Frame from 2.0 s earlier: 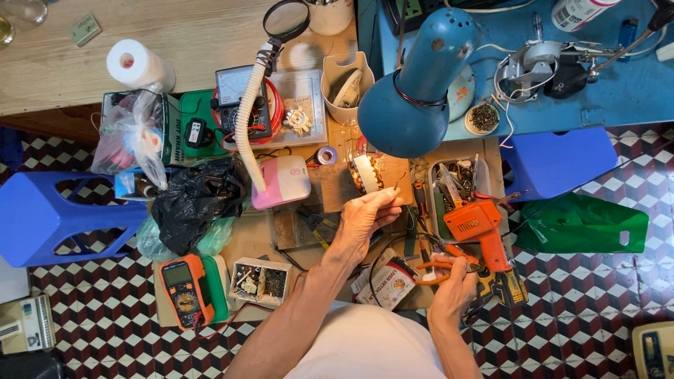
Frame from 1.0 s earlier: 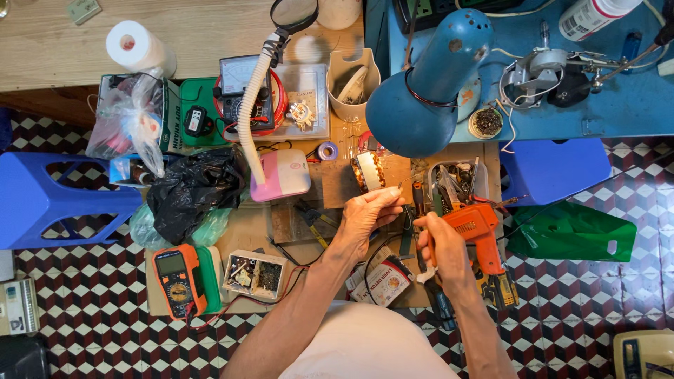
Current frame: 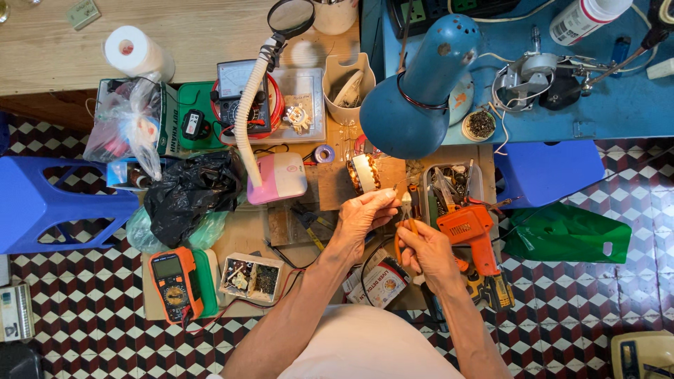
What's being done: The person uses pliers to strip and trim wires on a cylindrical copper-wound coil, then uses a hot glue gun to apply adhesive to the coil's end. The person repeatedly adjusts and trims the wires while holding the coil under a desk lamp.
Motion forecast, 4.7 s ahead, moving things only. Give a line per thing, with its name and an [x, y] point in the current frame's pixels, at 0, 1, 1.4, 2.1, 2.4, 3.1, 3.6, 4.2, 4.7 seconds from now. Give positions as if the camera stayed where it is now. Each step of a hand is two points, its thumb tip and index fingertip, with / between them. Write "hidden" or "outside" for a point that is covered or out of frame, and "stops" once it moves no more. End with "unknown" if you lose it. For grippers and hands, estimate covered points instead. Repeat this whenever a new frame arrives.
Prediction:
orange-handled cutting pliers: [408, 223] [406, 240] [421, 234] [424, 238] [423, 201] [398, 191] [407, 193] [414, 191] [399, 228]
left hand: [388, 194]/[394, 193] [371, 193]/[389, 200] [394, 236]/[398, 257] [395, 246]/[408, 243] [366, 225]/[373, 221] [364, 216]/[369, 212] [378, 209]/[379, 199] [378, 207]/[384, 205] [381, 210]/[387, 211]
right hand: [402, 229]/[397, 231] [403, 246]/[398, 240] [411, 246]/[405, 239] [409, 247]/[403, 251] [406, 202]/[403, 202] [389, 193]/[393, 185] [397, 199]/[397, 185] [408, 200]/[411, 194] [392, 233]/[394, 235]

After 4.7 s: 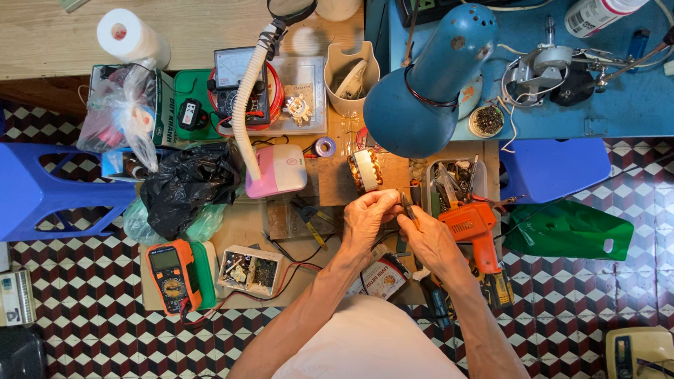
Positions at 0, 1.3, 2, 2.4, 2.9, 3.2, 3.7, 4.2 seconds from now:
orange-handled cutting pliers: [410, 213] [404, 214] [401, 215] [402, 212] [424, 202] [419, 197] [421, 190] [421, 190]
left hand: [392, 194]/[397, 195] [389, 201]/[394, 197] [386, 204]/[391, 200] [387, 199]/[391, 195] [385, 198]/[388, 191] [383, 199]/[387, 198] [378, 195]/[390, 194] [385, 198]/[391, 194]
right hand: [403, 217]/[404, 220] [394, 215]/[393, 217] [392, 216]/[393, 227] [390, 210]/[394, 222] [403, 198]/[403, 203] [398, 187]/[394, 191] [400, 183]/[396, 183] [400, 182]/[398, 188]

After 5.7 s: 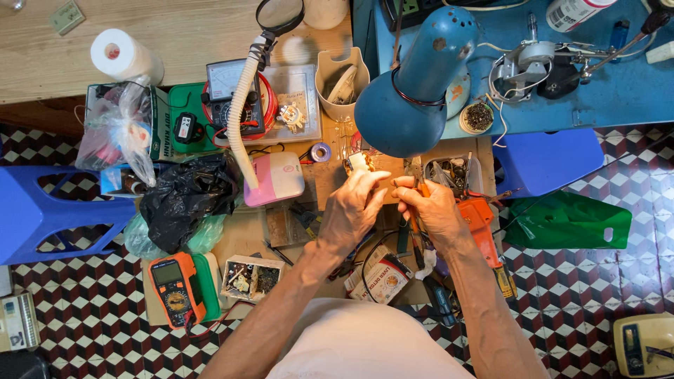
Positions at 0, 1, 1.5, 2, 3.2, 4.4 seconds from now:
red and black long-nose pliers: hidden hidden [475, 193] [475, 193] [475, 193] [481, 174]
left hand: [385, 191]/[386, 171] [393, 188]/[393, 182] [392, 187]/[392, 182] [390, 188]/[388, 180] [407, 179]/[405, 171] [404, 170]/[403, 166]
right hand: [400, 189]/[395, 185] [394, 241]/[398, 239] [369, 277]/[370, 266] [382, 267]/[384, 262] [460, 250]/[481, 243] [498, 178]/[497, 180]

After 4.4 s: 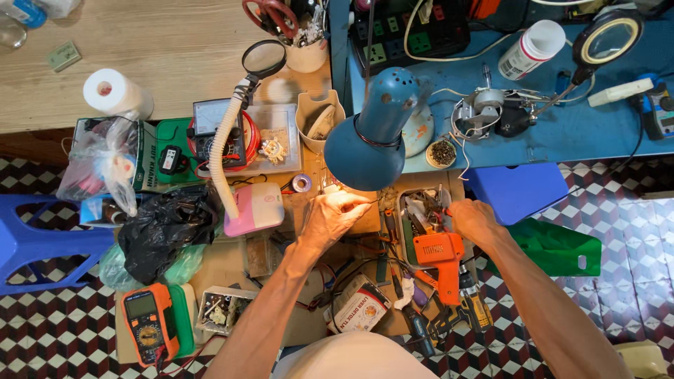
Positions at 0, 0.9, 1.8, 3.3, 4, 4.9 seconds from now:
red and black long-nose pliers: [445, 208] [391, 262] [354, 249] [351, 249] [352, 250] [363, 248]
right hand: [455, 213]/[455, 214] [382, 259]/[369, 255] [361, 224]/[348, 231] [358, 227]/[341, 238] [356, 226]/[340, 241] [367, 227]/[352, 244]

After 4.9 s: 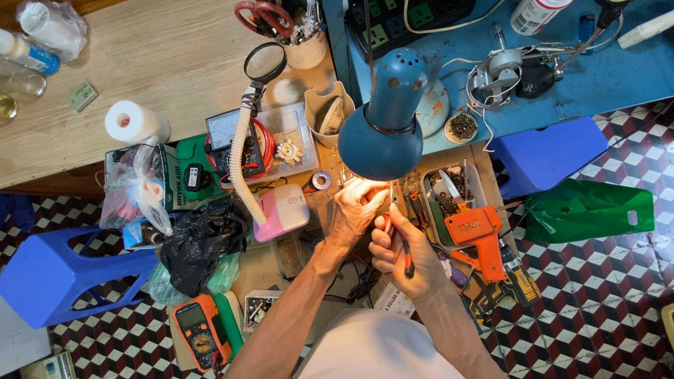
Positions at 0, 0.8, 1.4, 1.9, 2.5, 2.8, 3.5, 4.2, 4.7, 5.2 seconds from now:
right hand: [398, 207]/[385, 226] [400, 227]/[373, 232] [399, 218]/[375, 227] [397, 213]/[385, 235] [395, 216]/[381, 234] [391, 215]/[376, 233] [391, 215]/[375, 232] [411, 209]/[399, 230] [412, 211]/[399, 234] [407, 221]/[391, 242]

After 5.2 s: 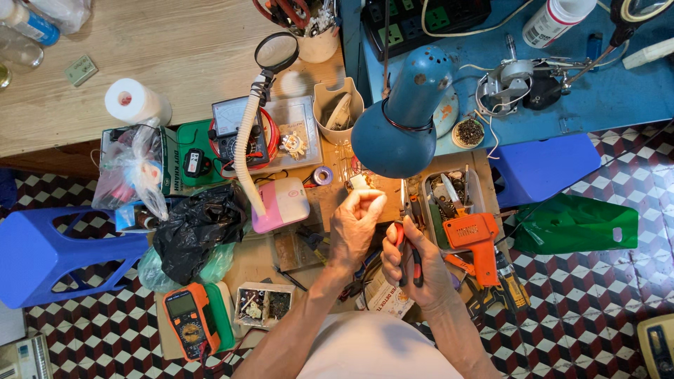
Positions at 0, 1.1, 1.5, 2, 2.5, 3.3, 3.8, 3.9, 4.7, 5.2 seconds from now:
red and black long-nose pliers: [406, 234] [432, 260] [409, 246] [400, 238] [400, 237] [402, 239] [399, 233] [398, 232] [400, 233] [410, 242]
left hand: [384, 196]/[383, 191] [390, 226]/[389, 214] [384, 226]/[385, 225] [382, 227]/[383, 225] [380, 227]/[380, 222] [377, 229]/[380, 222] [377, 222]/[380, 219] [377, 222]/[380, 219] [380, 222]/[386, 222] [380, 216]/[393, 223]
right hand: [413, 220]/[396, 240] [422, 269]/[423, 280] [410, 267]/[401, 253] [405, 253]/[403, 227] [406, 251]/[404, 226] [400, 252]/[398, 232] [404, 247]/[399, 222] [403, 248]/[398, 224] [400, 248]/[398, 233] [407, 256]/[399, 257]

